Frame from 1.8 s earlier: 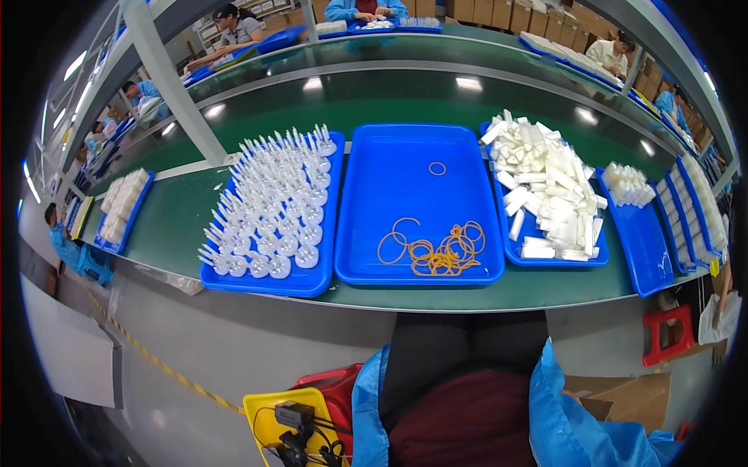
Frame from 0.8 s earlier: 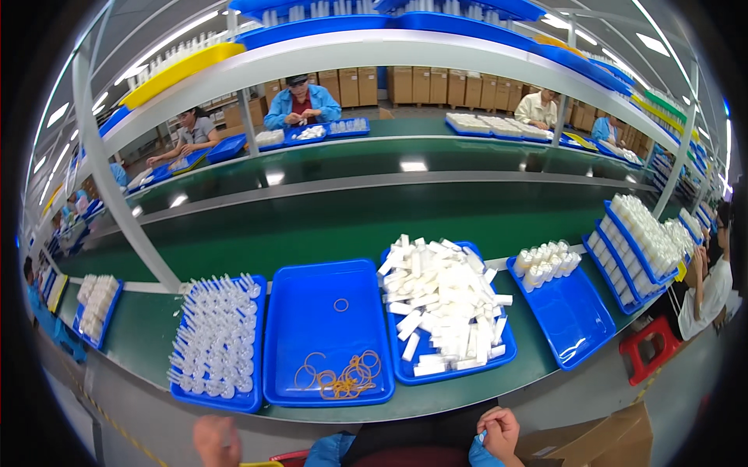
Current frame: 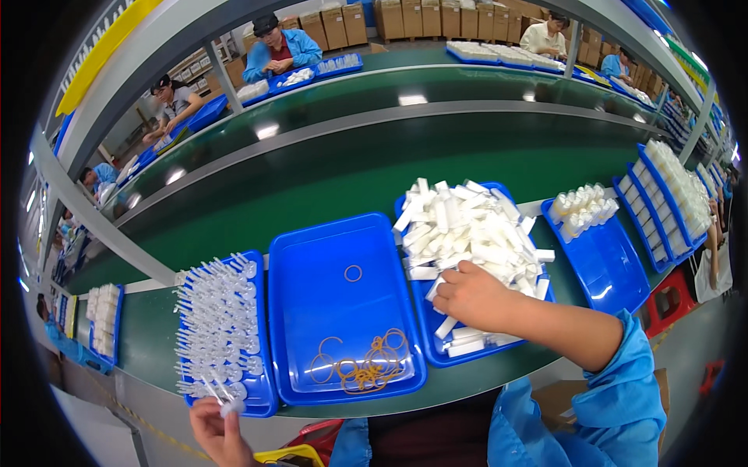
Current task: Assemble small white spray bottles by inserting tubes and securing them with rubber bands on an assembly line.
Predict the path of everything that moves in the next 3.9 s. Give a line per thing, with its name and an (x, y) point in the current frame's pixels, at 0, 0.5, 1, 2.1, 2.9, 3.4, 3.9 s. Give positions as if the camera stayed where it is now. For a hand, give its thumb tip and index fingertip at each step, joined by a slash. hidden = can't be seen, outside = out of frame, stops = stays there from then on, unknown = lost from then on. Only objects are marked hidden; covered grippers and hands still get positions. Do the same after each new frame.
clear pronged plastic base: (229, 403) (401, 390) (450, 405) (430, 429) (408, 402) (432, 405) (431, 416)
white plastic tube: hidden (460, 302) (485, 356) (455, 411) (421, 381) (450, 388) (450, 407)
white plastic tube: hidden hidden hidden hidden (443, 314) (464, 348) (471, 377)
left hand: (228, 411)/(214, 409) (400, 400)/(395, 385) (444, 421)/(452, 417) (431, 426)/(427, 412) (413, 411)/(414, 401) (436, 420)/(445, 412) (436, 427)/(440, 422)
right hand: (453, 307)/(449, 304) (474, 310)/(457, 291) (495, 335)/(477, 314) (456, 407)/(444, 375) (451, 323)/(438, 310) (470, 335)/(450, 312) (475, 368)/(456, 339)

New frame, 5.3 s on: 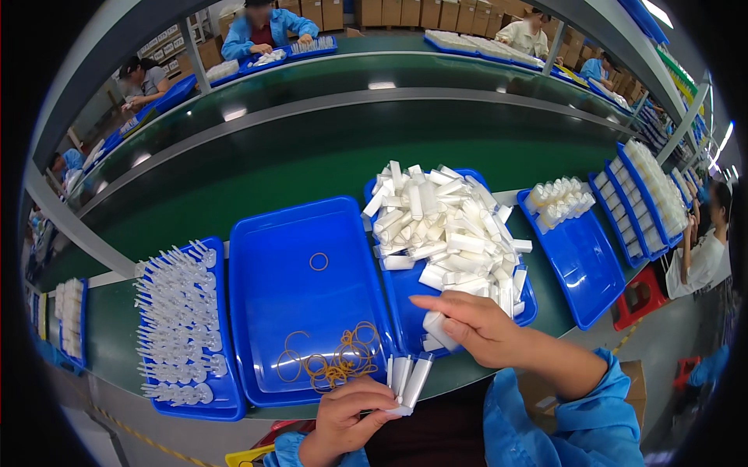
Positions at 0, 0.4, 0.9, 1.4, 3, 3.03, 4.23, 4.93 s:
clear pronged plastic base: (399, 409) (414, 413) (420, 413) (417, 413) (399, 399) (399, 399) (418, 430) hidden
white plastic tube: (416, 383) (436, 388) (442, 391) (437, 392) (416, 369) (416, 369) (443, 406) (357, 428)
white plastic tube: (402, 377) (420, 379) (426, 380) (421, 383) (405, 367) (405, 367) hidden hidden
white plastic tube: (442, 329) (459, 340) (458, 342) (451, 352) (387, 367) (388, 367) (415, 396) (342, 413)
white plastic tube: hidden hidden hidden hidden (461, 267) (463, 272) (443, 376) (353, 463)
left hand: (397, 413)/(396, 403) (413, 416)/(415, 407) (419, 417)/(420, 407) (416, 415)/(419, 406) (401, 408)/(402, 398) (403, 408)/(403, 398) (417, 433)/(420, 433) outside/(391, 426)
right hand: (440, 330)/(416, 301) (449, 328)/(433, 301) (450, 329)/(447, 328) (449, 354)/(451, 340) (466, 271)/(466, 260) (463, 277)/(461, 267) (442, 370)/(415, 347) outside

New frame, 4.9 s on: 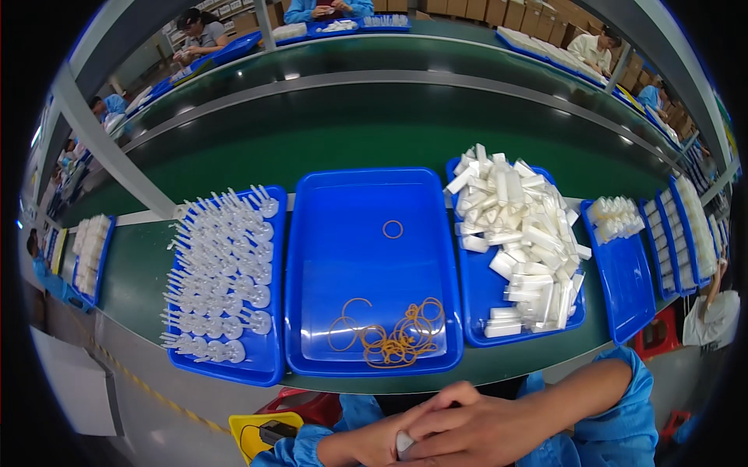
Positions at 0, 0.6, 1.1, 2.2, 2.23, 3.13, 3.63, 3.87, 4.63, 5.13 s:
clear pronged plastic base: (258, 322) (258, 322) (258, 322) (258, 322) (258, 322) (258, 322) (258, 310) (246, 313) (461, 385) (472, 383)
white plastic tube: (410, 407) (330, 408) (319, 382) (453, 429) (465, 427) hidden hidden hidden hidden hidden
white plastic tube: hidden (342, 401) (329, 372) (468, 425) (480, 423) hidden hidden hidden hidden hidden
white plastic tube: (397, 390) (328, 390) (314, 364) (458, 410) (471, 410) hidden hidden hidden hidden hidden
white plastic tube: (404, 444) (317, 401) (307, 376) (445, 419) (458, 416) hidden hidden hidden hidden hidden
white plastic tube: hidden hidden hidden hidden hidden hidden (539, 217) (560, 231) (507, 317) (512, 326)
orange rubber band: hidden hidden (372, 322) (499, 405) (502, 404) hidden hidden hidden hidden hidden
left hand: (430, 466)/(447, 407) (369, 413)/(354, 398) (361, 376)/(339, 361) (481, 407)/(469, 368) (488, 401)/(479, 371) (242, 340)/(239, 320) (251, 323)/(250, 311) (245, 332)/(240, 330) (449, 397)/(449, 381) (459, 393)/(459, 379)
right hand: (432, 465)/(415, 462) (383, 326)/(384, 321) (381, 324)/(384, 317) (536, 415)/(510, 391) (523, 418)/(498, 378) (604, 247)/(623, 229) (535, 226)/(541, 209) (550, 235)/(560, 218) (512, 314)/(507, 273) (522, 315)/(506, 280)

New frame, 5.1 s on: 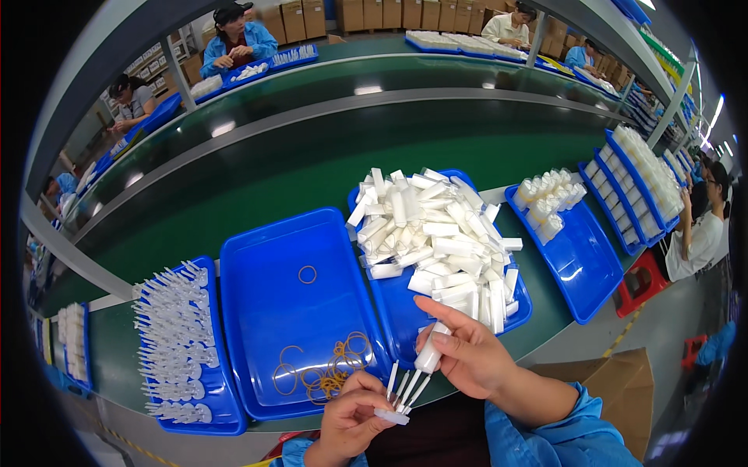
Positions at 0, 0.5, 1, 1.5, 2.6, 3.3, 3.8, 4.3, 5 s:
clear pronged plastic base: (394, 412) (398, 426) (383, 428) (374, 415) (419, 431) (400, 429) (379, 419) (402, 420) (415, 426)
white plastic tube: (432, 348) (452, 383) (407, 407) (393, 388) (436, 415) (426, 409) (389, 386) (420, 393) (435, 408)
white plastic tube: hidden hidden hidden (402, 271) (453, 376) (412, 408) (382, 384) (407, 390) hidden
white plastic tube: (386, 271) (386, 271) (386, 271) (386, 271) (386, 271) (386, 271) (385, 282) (406, 348) (429, 375)
left hand: (394, 420)/(390, 407) (405, 437)/(398, 423) (391, 430)/(378, 415) (377, 420)/(363, 400) (417, 436)/(414, 431) (400, 430)/(391, 420) (389, 423)/(379, 416) (410, 430)/(409, 417) (420, 439)/(423, 432)
right hand: (436, 337)/(418, 303) (451, 375)/(432, 339) (411, 408)/(391, 366) (410, 284)/(405, 275) (445, 375)/(429, 333) (411, 412)/(385, 373) (395, 287)/(382, 262) (397, 341)/(374, 315) (428, 372)/(406, 338)

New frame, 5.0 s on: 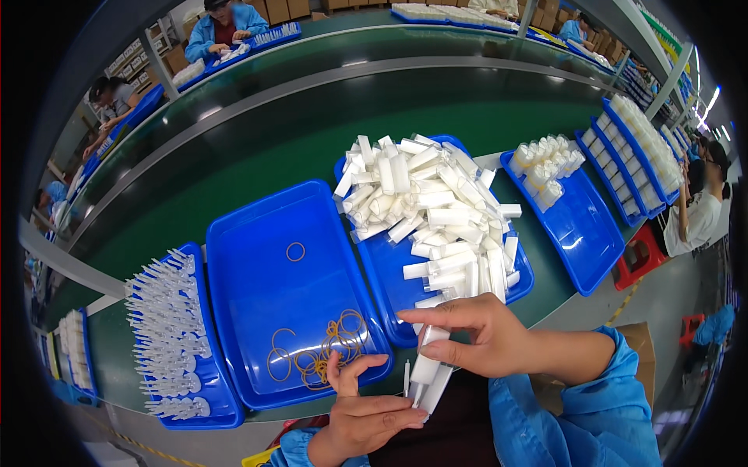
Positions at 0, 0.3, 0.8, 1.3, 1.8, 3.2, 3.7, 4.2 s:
clear pronged plastic base: (416, 411) (410, 415) (397, 412) (390, 399) (401, 401) (412, 415) (400, 412) hidden
white plastic tube: (437, 389) (436, 386) (423, 380) (410, 367) (426, 371) (436, 392) (421, 396) hidden
white plastic tube: hidden hidden hidden (397, 363) (412, 365) hidden hidden hidden
white plastic tube: (429, 355) (420, 387) (405, 381) (375, 361) (392, 367) (406, 387) (389, 386) hidden
white plastic tube: hidden hidden hidden (416, 250) (410, 322) (422, 368) (410, 380) (355, 455)
left hand: (422, 422)/(425, 415) (419, 420)/(395, 406) (400, 418)/(383, 406) (392, 402)/(388, 397) (399, 404)/(406, 399) (413, 419)/(413, 415) (411, 408)/(359, 409) outside/(385, 393)
right hand: (428, 352)/(402, 315) (419, 383)/(394, 348) (429, 329)/(418, 273) (431, 262)/(415, 245) (408, 317)/(381, 288) (421, 374)/(391, 349) (408, 385)/(378, 359) outside

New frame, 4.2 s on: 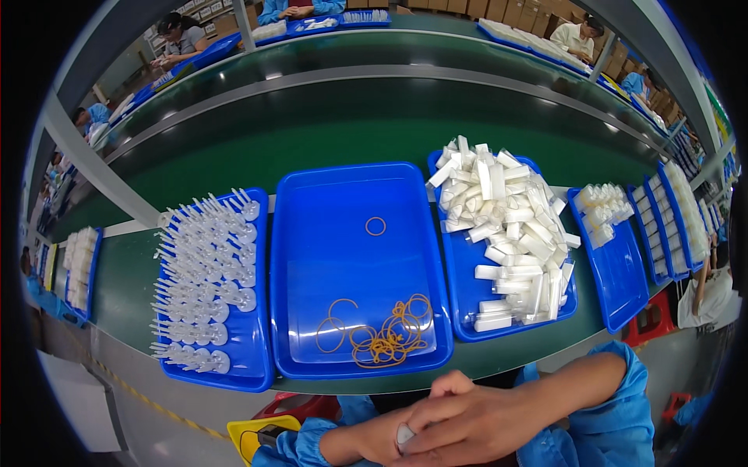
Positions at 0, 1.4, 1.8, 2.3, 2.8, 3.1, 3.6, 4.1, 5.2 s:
clear pronged plastic base: hidden hidden hidden hidden hidden (448, 354) (528, 313) (586, 272) (616, 230)
clear pronged plastic base: (216, 334) (216, 334) (216, 334) (216, 334) (216, 334) (216, 334) (216, 334) (216, 334) (199, 339)
white plastic tube: hidden (345, 376) (376, 409) (448, 378) (460, 392) hidden hidden hidden hidden
white plastic tube: hidden (352, 364) (385, 398) (459, 369) (472, 386) hidden hidden hidden hidden
white plastic tube: hidden (342, 357) (372, 392) (452, 359) (466, 372) hidden hidden hidden hidden
white plastic tube: (406, 438) (331, 372) (360, 403) (438, 367) (452, 381) hidden hidden hidden hidden
orange rubber band: hidden (413, 314) (435, 367) (471, 384) (476, 367) (482, 366) hidden hidden hidden
left hand: outside/(443, 379) (391, 367)/(370, 353) (403, 442)/(404, 416) (451, 373)/(406, 301) (464, 382)/(414, 324) (470, 388)/(428, 308) (481, 395)/(429, 299) (429, 422)/(400, 346) (200, 344)/(193, 329)
right hand: (430, 462)/(400, 459) (419, 305)/(421, 299) (439, 351)/(443, 342) (470, 458)/(439, 432) (485, 394)/(466, 349) (469, 382)/(476, 349) (457, 383)/(465, 352) (586, 293)/(608, 279) (524, 267)/(523, 251)

